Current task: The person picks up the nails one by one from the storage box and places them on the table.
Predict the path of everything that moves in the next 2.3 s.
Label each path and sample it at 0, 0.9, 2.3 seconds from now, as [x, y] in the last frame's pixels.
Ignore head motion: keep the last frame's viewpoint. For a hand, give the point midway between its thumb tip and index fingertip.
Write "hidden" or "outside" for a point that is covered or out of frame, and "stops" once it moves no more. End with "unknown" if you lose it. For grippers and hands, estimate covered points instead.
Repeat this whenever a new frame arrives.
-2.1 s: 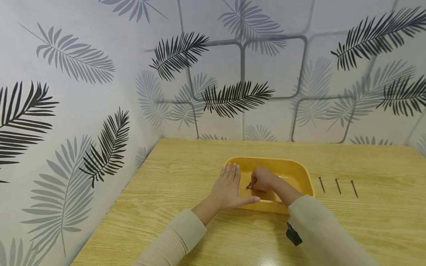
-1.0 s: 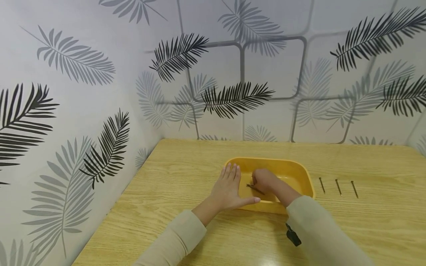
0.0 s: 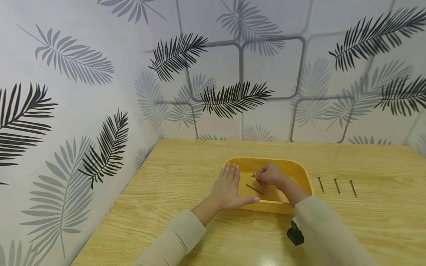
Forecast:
dark metal nail: [257, 177] [270, 164] [299, 156]
right hand: [253, 175] [266, 162] [293, 155]

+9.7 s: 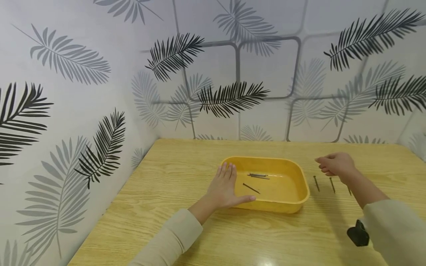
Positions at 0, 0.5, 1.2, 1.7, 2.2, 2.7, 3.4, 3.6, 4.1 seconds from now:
dark metal nail: [252, 188] [252, 188] [252, 188] [252, 188] [252, 188] [251, 188] [249, 187] [248, 183] [254, 178]
right hand: [311, 157] [296, 157] [277, 162] [262, 170] [250, 176] [248, 183] [250, 184] [249, 180] [250, 175]

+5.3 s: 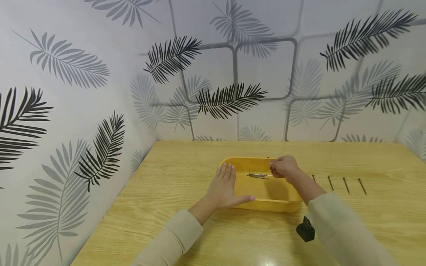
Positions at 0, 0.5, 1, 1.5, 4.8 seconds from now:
dark metal nail: [270, 164] [281, 161] [296, 160] [307, 162] hidden
right hand: [266, 162] [275, 158] [290, 157] [298, 159] unknown

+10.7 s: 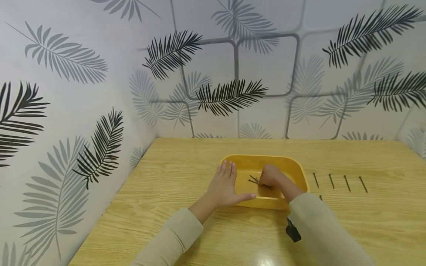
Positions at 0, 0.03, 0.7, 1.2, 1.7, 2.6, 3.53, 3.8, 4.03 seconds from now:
dark metal nail: [260, 183] [260, 183] [264, 178] [264, 175] [264, 174] [276, 165] [292, 159] [297, 160] [302, 161]
right hand: [258, 180] [258, 179] [261, 174] [260, 171] [259, 169] [269, 161] [284, 155] [289, 155] [295, 156]

